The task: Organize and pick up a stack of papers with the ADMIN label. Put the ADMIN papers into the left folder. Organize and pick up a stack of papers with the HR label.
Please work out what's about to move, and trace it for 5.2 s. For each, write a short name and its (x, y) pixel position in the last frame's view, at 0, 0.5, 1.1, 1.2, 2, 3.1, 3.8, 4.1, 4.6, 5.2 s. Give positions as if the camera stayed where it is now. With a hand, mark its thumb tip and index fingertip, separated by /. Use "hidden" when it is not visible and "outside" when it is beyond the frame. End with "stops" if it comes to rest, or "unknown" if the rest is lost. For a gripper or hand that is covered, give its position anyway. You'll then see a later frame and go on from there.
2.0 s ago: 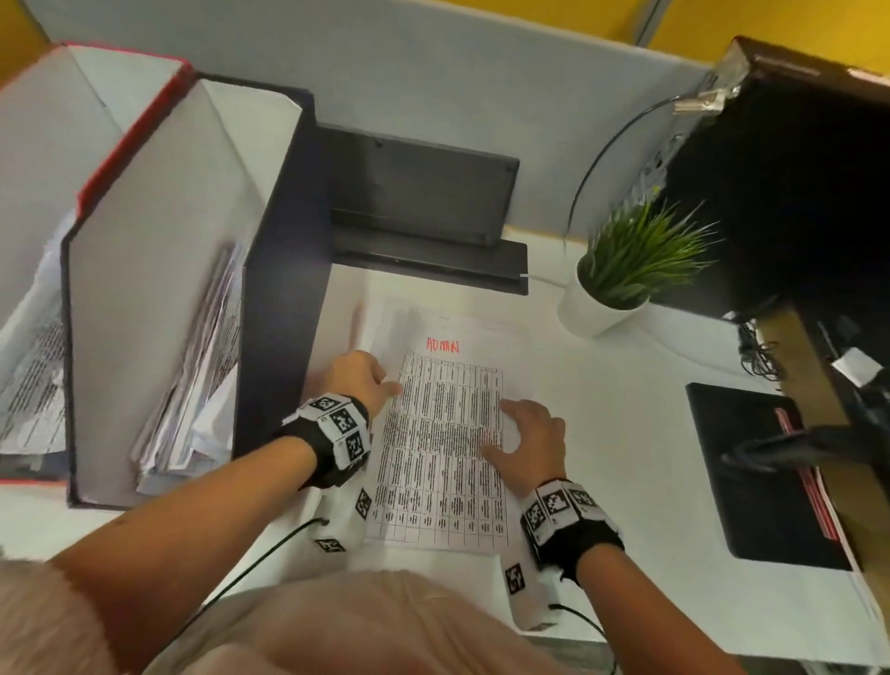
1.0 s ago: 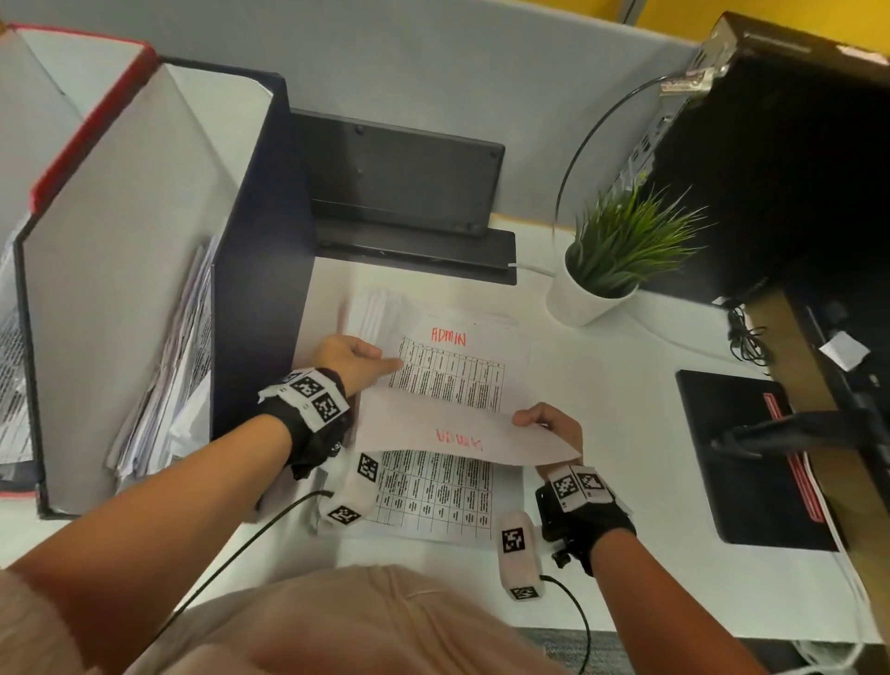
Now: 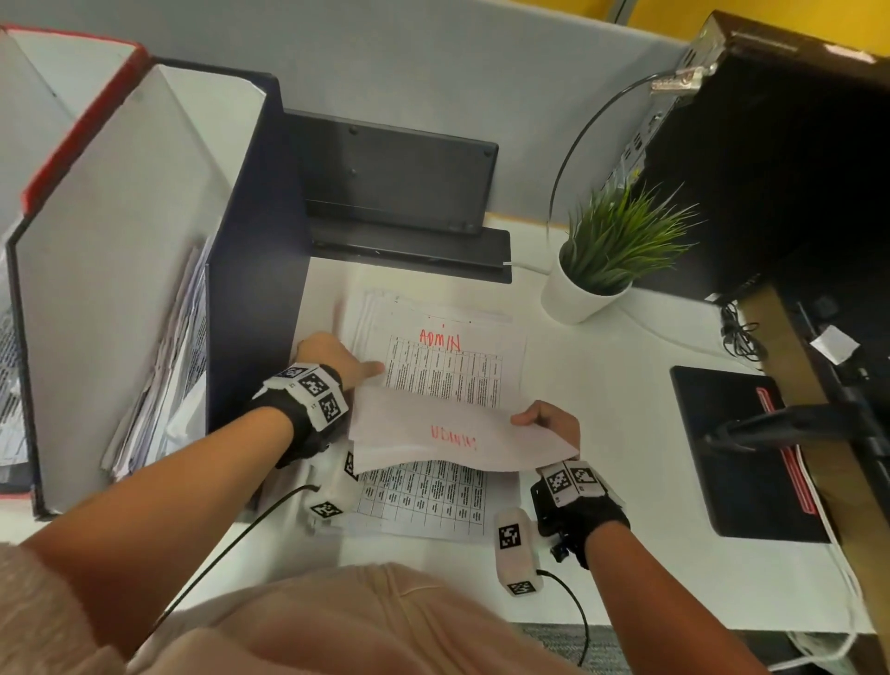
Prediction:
ADMIN-labelled paper stack: (442, 445) (443, 443) (441, 443) (441, 443) (442, 442) (489, 299) (456, 289) (328, 172) (155, 281) (185, 333)
left hand: (384, 365)/(350, 368) (369, 347)/(371, 346) (355, 343)/(376, 351) (361, 339)/(364, 352) (369, 363)/(392, 356) (415, 316)/(412, 285) (396, 329)/(394, 315) (241, 194)/(230, 199) (117, 317)/(83, 239) (174, 274)/(156, 203)
right hand: (521, 428)/(527, 429) (523, 423)/(527, 426) (515, 421)/(518, 420) (519, 428)/(519, 418) (527, 427)/(536, 424) (552, 304)/(579, 285) (503, 324)/(521, 301) (482, 335)/(500, 312) (484, 421)/(526, 389) (483, 423)/(521, 381)

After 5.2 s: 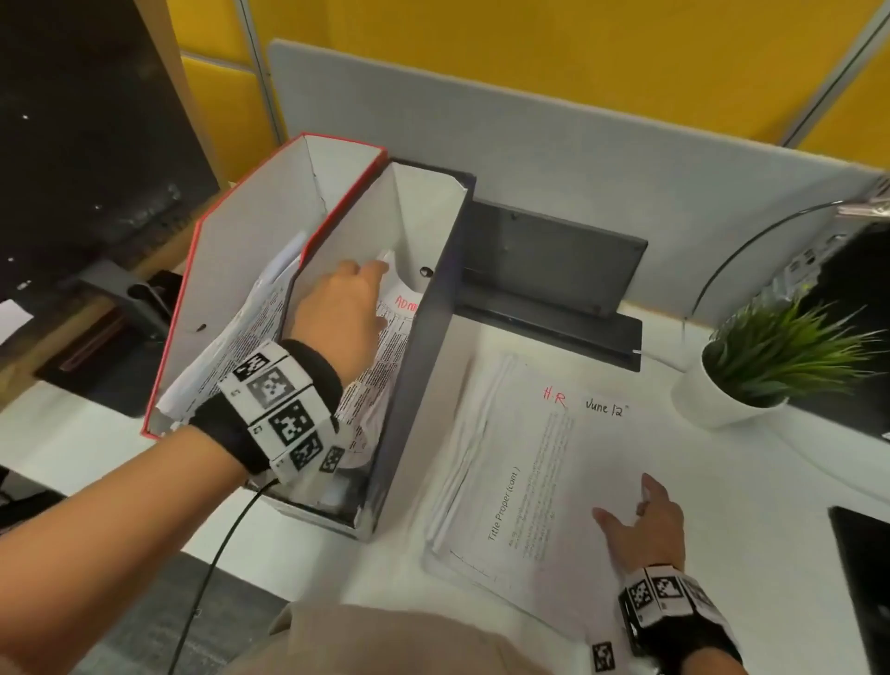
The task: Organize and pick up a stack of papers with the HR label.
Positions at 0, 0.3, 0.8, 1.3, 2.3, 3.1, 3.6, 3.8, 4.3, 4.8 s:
ADMIN-labelled paper stack: (375, 365) (352, 368) stops
HR paper stack marked June 12: (549, 494) (549, 494) (567, 503) (569, 510) (580, 505) (574, 514) (588, 502) (585, 507) stops
left hand: (382, 318)/(383, 263) (539, 325)/(553, 308) (506, 432)/(495, 440) (486, 433)/(503, 437) (506, 418)/(523, 425) (498, 432)/(481, 435) (507, 417)/(515, 415) (496, 420)/(508, 425) (502, 438)/(480, 434) (489, 416)/(500, 408)
right hand: (596, 512)/(644, 478) (591, 513)/(639, 476) (589, 517)/(646, 474) (604, 497)/(661, 473) (616, 505)/(664, 485) (636, 529)/(645, 508) (620, 504)/(646, 492) (617, 501)/(640, 486) (631, 529)/(651, 533) (645, 527)/(656, 533)

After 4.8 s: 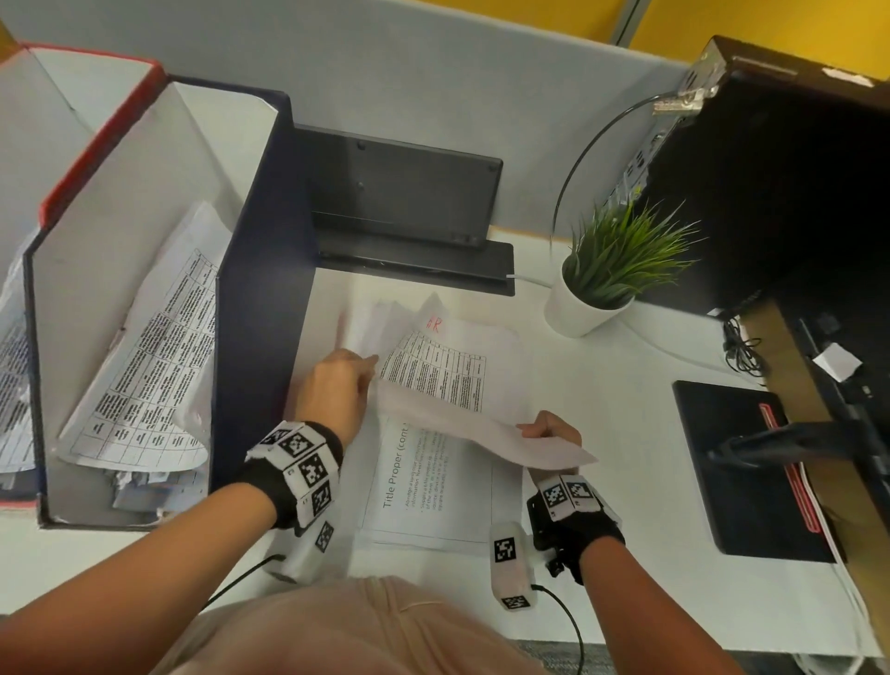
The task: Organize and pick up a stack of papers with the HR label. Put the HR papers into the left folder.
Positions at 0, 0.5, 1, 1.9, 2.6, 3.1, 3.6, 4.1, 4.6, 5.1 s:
HR paper stack marked June 12: (445, 448) (443, 449) (446, 450) (445, 435) (478, 338) (478, 296) (150, 131) outside (40, 322) (13, 399)
left hand: (360, 371)/(373, 360) (365, 368)/(386, 375) (385, 383)/(366, 391) (365, 340)/(388, 360) (413, 341)/(412, 323) (405, 343)/(402, 331) (33, 157)/outside outside (38, 325)/(8, 277) (339, 225)/(357, 215)
right hand: (527, 438)/(532, 443) (503, 425)/(511, 421) (516, 441)/(522, 437) (501, 410)/(516, 420) (517, 343)/(544, 319) (500, 351)/(528, 334) (484, 359)/(499, 339) (467, 449)/(509, 409) (472, 444)/(524, 399) (468, 439)/(522, 396)

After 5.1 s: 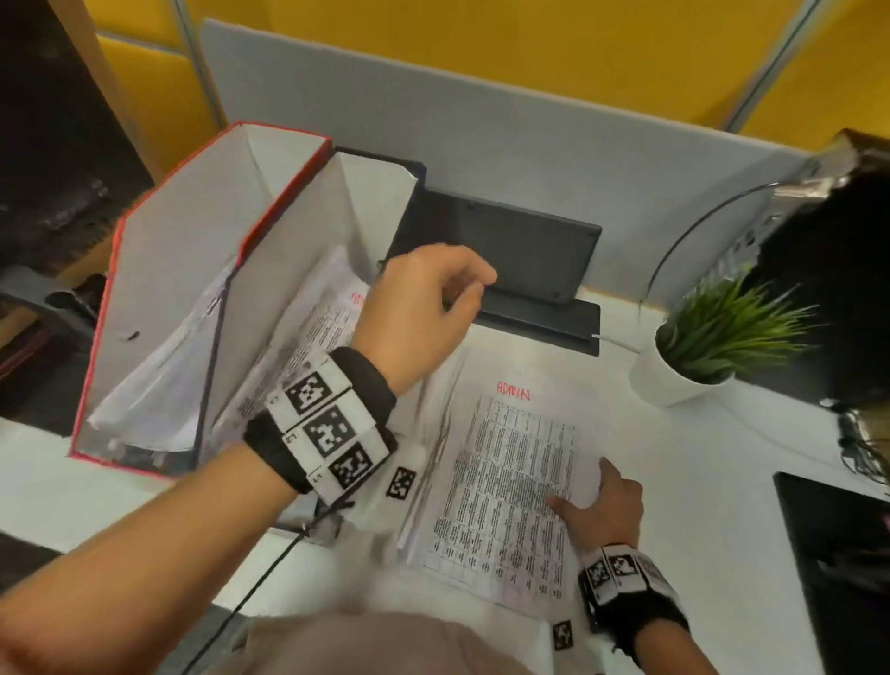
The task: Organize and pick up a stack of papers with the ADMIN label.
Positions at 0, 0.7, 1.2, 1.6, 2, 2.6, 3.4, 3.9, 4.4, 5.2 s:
ADMIN-labelled paper stack: (503, 487) (513, 492) (514, 502) (519, 500) (516, 497) (518, 498) (514, 496) (518, 492) (513, 499) (520, 484)
left hand: (476, 283)/(492, 275) (464, 415)/(454, 432) (447, 429)/(466, 430) (477, 413)/(454, 427) (459, 417)/(456, 427) (446, 417)/(466, 422) (461, 412)/(473, 396) (451, 398)/(462, 408) (456, 424)/(457, 424) (458, 411)/(477, 416)
right hand: (545, 498)/(604, 463) (544, 504)/(594, 458) (570, 482)/(590, 467) (597, 506)/(600, 507) (577, 489)/(608, 511) (579, 492)/(592, 490) (602, 503)/(603, 499) (580, 489)/(596, 494) (573, 492)/(597, 504) (579, 468)/(589, 491)

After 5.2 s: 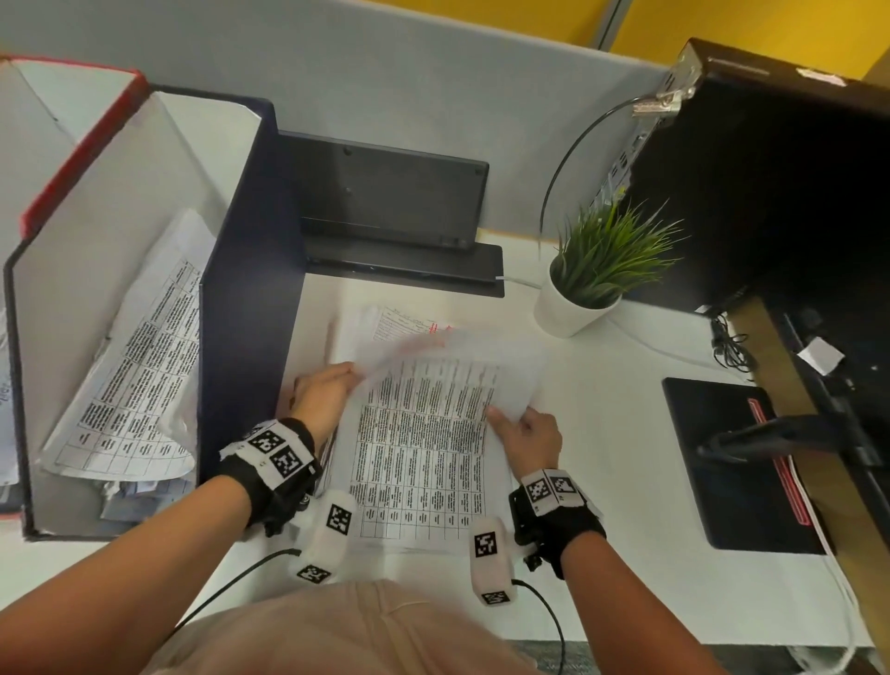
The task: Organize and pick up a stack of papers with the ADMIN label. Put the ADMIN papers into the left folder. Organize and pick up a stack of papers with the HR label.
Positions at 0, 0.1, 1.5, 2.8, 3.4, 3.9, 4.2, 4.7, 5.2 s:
ADMIN-labelled paper stack: (427, 434) (431, 419) (457, 298) (176, 353) (137, 362) stops
HR paper stack with grid form: hidden hidden (395, 461) (395, 461) (395, 461) (395, 461) (410, 443) (412, 455) (425, 458)
left hand: (356, 374)/(377, 376) (362, 341)/(385, 359) (394, 335)/(388, 326) (149, 331)/(143, 297) (367, 326)/(372, 313) (373, 392)/(347, 405) (357, 389)/(344, 409) (350, 378)/(369, 386) (377, 397)/(336, 405)
right hand: (486, 407)/(498, 426) (491, 390)/(500, 391) (479, 344)/(509, 319) (476, 445)/(516, 407) (469, 445)/(507, 405) (462, 461)/(504, 410) (463, 460)/(475, 394) (485, 426)/(491, 423) (501, 440)/(497, 438)

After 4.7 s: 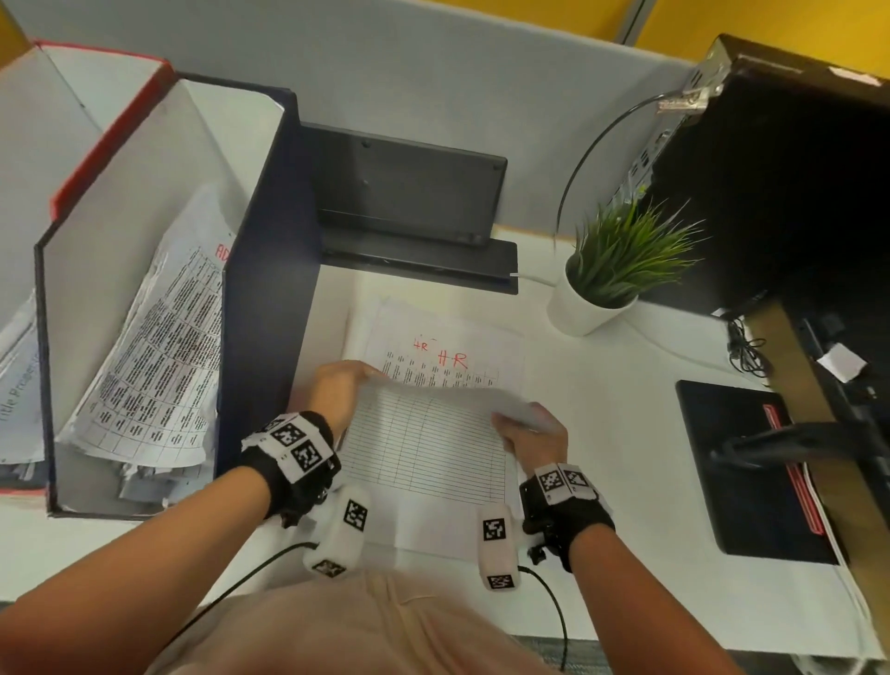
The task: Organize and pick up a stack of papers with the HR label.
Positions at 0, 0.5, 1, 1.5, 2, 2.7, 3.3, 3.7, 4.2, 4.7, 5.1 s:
HR paper stack with grid form: (431, 445) (443, 450) (442, 445) (443, 438) (443, 443) (444, 444) (445, 442) (444, 442) (450, 441) (468, 397) (476, 347)
left hand: (364, 370)/(382, 378) (390, 390)/(348, 396) (376, 382)/(371, 404) (371, 377)/(386, 386) (394, 380)/(375, 370) (371, 365)/(396, 368) (361, 380)/(364, 382) (383, 376)/(387, 375) (366, 387)/(380, 387) (408, 372)/(411, 344) (410, 333)/(402, 310)
right hand: (496, 422)/(502, 420) (511, 436)/(508, 434) (490, 419)/(520, 434) (489, 426)/(511, 410) (517, 434)/(520, 420) (502, 427)/(512, 432) (511, 438)/(520, 434) unknown

